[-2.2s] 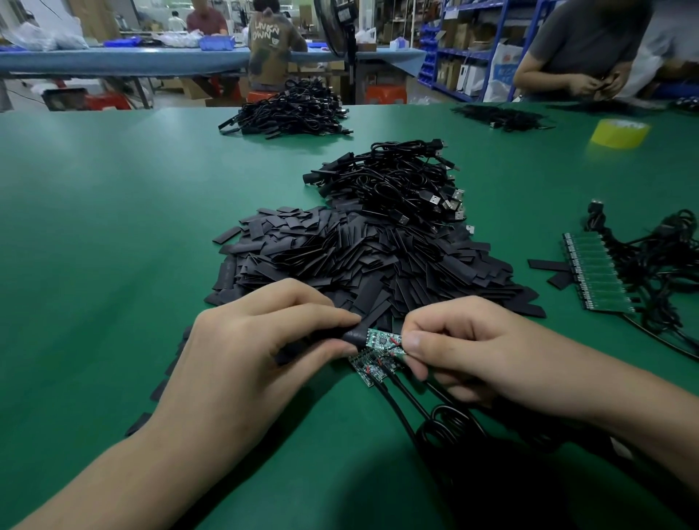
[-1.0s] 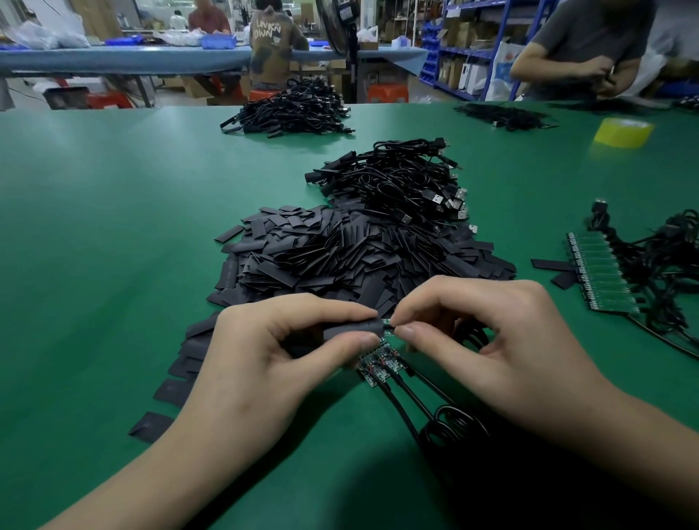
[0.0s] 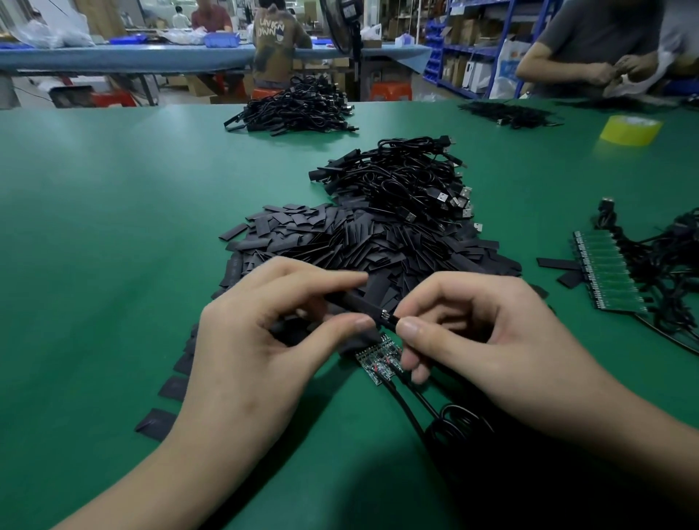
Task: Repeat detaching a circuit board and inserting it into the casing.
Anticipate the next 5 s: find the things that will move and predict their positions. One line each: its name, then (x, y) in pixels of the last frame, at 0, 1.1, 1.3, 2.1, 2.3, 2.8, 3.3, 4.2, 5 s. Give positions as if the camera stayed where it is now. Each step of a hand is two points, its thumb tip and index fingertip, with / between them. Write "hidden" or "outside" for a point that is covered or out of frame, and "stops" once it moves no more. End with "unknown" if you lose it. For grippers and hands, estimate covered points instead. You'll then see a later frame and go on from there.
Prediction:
small green circuit board with black USB cable: (374, 310) (373, 307) (361, 295) (386, 198) (378, 137) hidden hidden hidden hidden
small green circuit board with black USB cable: (370, 369) (370, 369) (370, 369) (370, 369) (370, 369) (370, 369) (370, 369) (365, 330) (334, 285)
small green circuit board with black USB cable: (381, 362) (381, 362) (381, 362) (381, 362) (381, 362) (381, 362) (381, 362) (381, 324) (386, 331)
small green circuit board with black USB cable: (391, 354) (391, 354) (391, 354) (391, 354) (391, 354) (391, 354) (391, 354) (397, 318) (400, 326)
flat black sleeve casing: (359, 304) (371, 304) (359, 292) (380, 196) (373, 136) hidden hidden hidden hidden
right hand: (398, 323)/(399, 332) (402, 331)/(390, 326) (401, 337)/(387, 328) (458, 222)/(458, 211) (431, 134)/(431, 122) (342, 185)/(346, 180) (371, 362)/(373, 328) (387, 338)/(380, 329) (382, 342)/(380, 322)

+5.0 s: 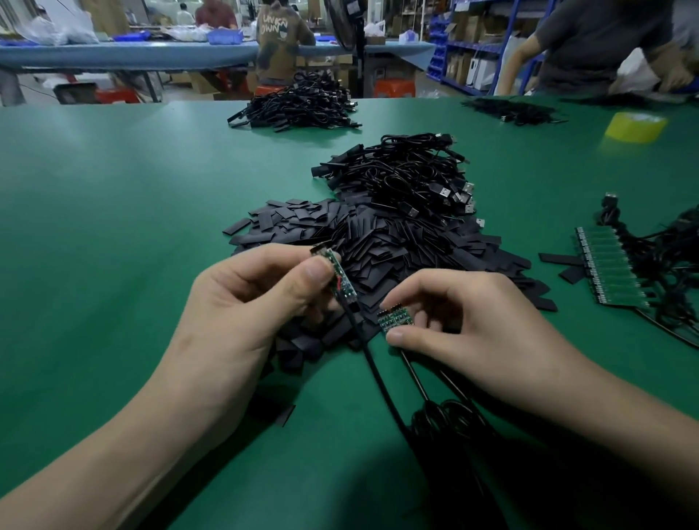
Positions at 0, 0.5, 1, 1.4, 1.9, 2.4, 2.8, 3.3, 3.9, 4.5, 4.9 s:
small green circuit board with black USB cable: (337, 275) (398, 245) (440, 217) (398, 280) (404, 271) (390, 290) (385, 307) (388, 311) (386, 326) (377, 315) (374, 308)
small green circuit board with black USB cable: (389, 323) (398, 337) stops
small green circuit board with black USB cable: (403, 318) (407, 326) (412, 337) stops
flat black sleeve casing: hidden hidden hidden (370, 328) (371, 306) (344, 299) (346, 304) (351, 310) (366, 328) (365, 316) (367, 307)
left hand: (327, 269)/(334, 271) (363, 299)/(359, 302) (352, 316)/(354, 316) (376, 318)/(376, 316) (367, 322)/(363, 296) (352, 312)/(347, 294) (360, 317)/(353, 298) (358, 324)/(356, 301) (372, 336)/(372, 313) (373, 327)/(379, 305) (364, 315)/(369, 289)
right hand: (385, 334)/(383, 314) (409, 279)/(397, 307) (456, 230)/(462, 268) (391, 306)/(381, 344) (413, 280)/(395, 317) (407, 297)/(408, 330) (398, 310)/(414, 347) (397, 314)/(417, 348) (390, 325)/(391, 339) (398, 324)/(400, 319) (401, 313)/(396, 330)

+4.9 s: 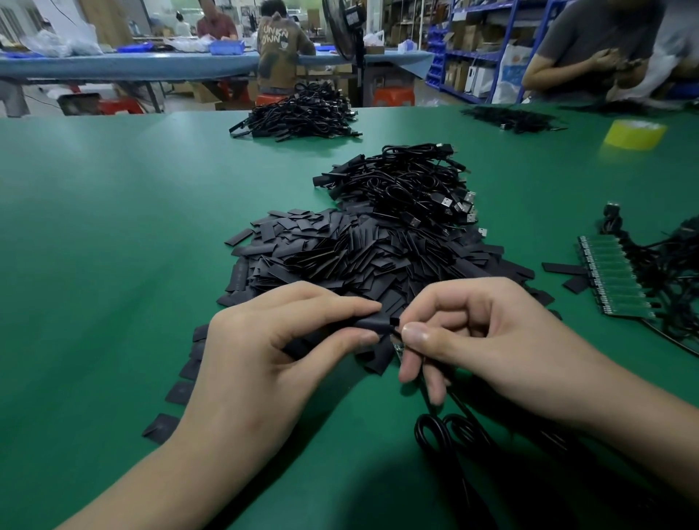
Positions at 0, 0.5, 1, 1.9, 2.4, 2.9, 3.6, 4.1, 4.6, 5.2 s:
small green circuit board with black USB cable: (378, 323) (370, 308) (376, 303) (335, 281) (375, 190) hidden hidden hidden hidden hidden
small green circuit board with black USB cable: (398, 349) (398, 349) (398, 349) (398, 349) (398, 349) (398, 349) (393, 345) (374, 330) (372, 340) (377, 332)
small green circuit board with black USB cable: (418, 355) (418, 355) (418, 355) (418, 355) (418, 355) (418, 355) (405, 339) (391, 322) (389, 335) (394, 325)
flat black sleeve casing: (370, 322) (368, 305) (374, 300) (333, 279) (371, 188) hidden hidden hidden hidden hidden
left hand: (367, 330)/(373, 304) (388, 336)/(365, 262) (388, 337)/(368, 254) (357, 311)/(329, 243) (359, 318)/(350, 280) (386, 355)/(392, 323) (385, 348)/(385, 338) (378, 341)/(379, 343) (369, 341)/(373, 344) (368, 330)/(378, 331)
right hand: (405, 328)/(401, 345) (396, 329)/(398, 336) (401, 324)/(396, 325) (396, 358)/(396, 352) (447, 226)/(443, 234) (360, 139)/(363, 141) (395, 350)/(411, 336) (382, 337)/(385, 335) (392, 345)/(390, 342) (396, 340)/(396, 334)

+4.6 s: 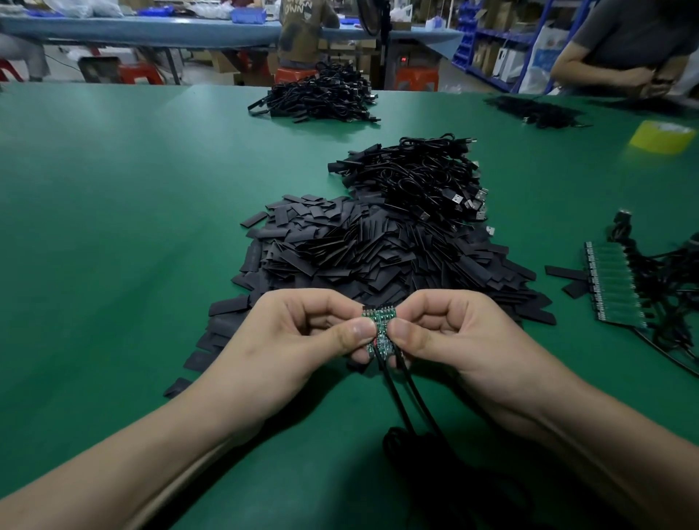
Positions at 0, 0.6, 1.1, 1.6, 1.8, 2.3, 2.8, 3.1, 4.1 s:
small green circuit board with black USB cable: (372, 330) (378, 323) (382, 296) (411, 294) (399, 304) (396, 296) (410, 281) (406, 287) (398, 313)
small green circuit board with black USB cable: (388, 327) (393, 319) (375, 349) stops
flat black sleeve casing: hidden hidden hidden hidden hidden (349, 299) (376, 303) (378, 313) (362, 310)
left hand: (370, 330)/(374, 333) (370, 320)/(379, 322) (377, 305)/(360, 307) (370, 336)/(376, 308) (364, 335)/(371, 310) (334, 293)/(338, 296) (347, 296)/(352, 304) (382, 339)/(383, 291) (364, 314)/(368, 301)
right hand: (391, 336)/(389, 332) (395, 331)/(395, 326) (380, 327)/(383, 343) (411, 309)/(427, 334) (403, 314)/(415, 336) (399, 313)/(409, 327) (397, 307)/(404, 319) (399, 311)/(404, 330) (411, 309)/(429, 346)

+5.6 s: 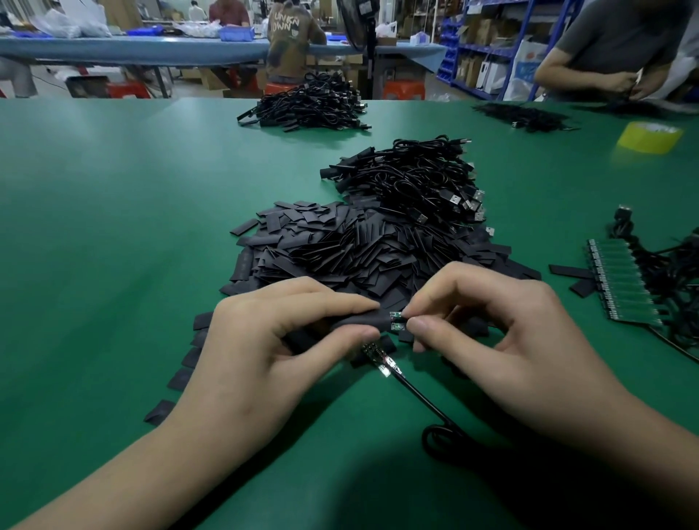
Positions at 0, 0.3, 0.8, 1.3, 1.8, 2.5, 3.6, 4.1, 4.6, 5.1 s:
small green circuit board with black USB cable: (391, 320) (385, 322) (383, 310) (365, 292) (376, 315) (348, 283) hidden hidden hidden hidden
small green circuit board with black USB cable: (381, 360) (381, 360) (381, 360) (381, 360) (381, 360) (381, 360) (381, 360) (393, 314) (426, 292) (431, 298)
flat black sleeve casing: (366, 320) (368, 322) (372, 306) (363, 290) (374, 311) (346, 279) hidden hidden hidden hidden
flat black sleeve casing: hidden hidden hidden hidden hidden hidden hidden hidden (379, 358) (389, 338)
left hand: (371, 331)/(376, 307) (378, 328)/(383, 306) (367, 314)/(376, 280) (397, 330)/(365, 246) (398, 345)/(364, 270) (373, 311)/(346, 242) (380, 351)/(375, 321) (383, 340)/(370, 312) (393, 357)/(370, 355) (403, 364)/(397, 323)
right hand: (408, 322)/(412, 328) (410, 322)/(407, 324) (403, 323)/(406, 333) (398, 327)/(398, 331) (400, 334)/(396, 327) (388, 358)/(389, 348) (373, 162)/(380, 168) (404, 320)/(409, 339) (420, 297)/(431, 328) (411, 316)/(419, 352)

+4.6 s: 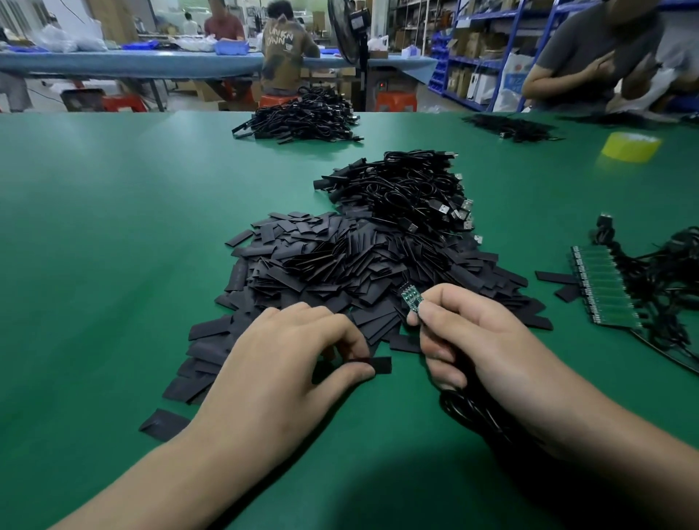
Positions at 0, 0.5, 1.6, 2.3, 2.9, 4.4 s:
small green circuit board with black USB cable: (414, 299) (418, 306) (395, 330) (395, 335) (394, 345) (398, 353)
flat black sleeve casing: (370, 365) (379, 345) (358, 325) (358, 330) (356, 343) (372, 351)
left hand: (384, 364)/(362, 362) (393, 370)/(387, 331) (366, 338)/(360, 316) (362, 342)/(365, 320) (365, 360)/(369, 333) (380, 363)/(387, 340)
right hand: (409, 304)/(420, 334) (401, 323)/(409, 358) (411, 330)/(410, 344) (410, 333)/(410, 346) (408, 339)/(406, 350) (400, 360)/(415, 347)

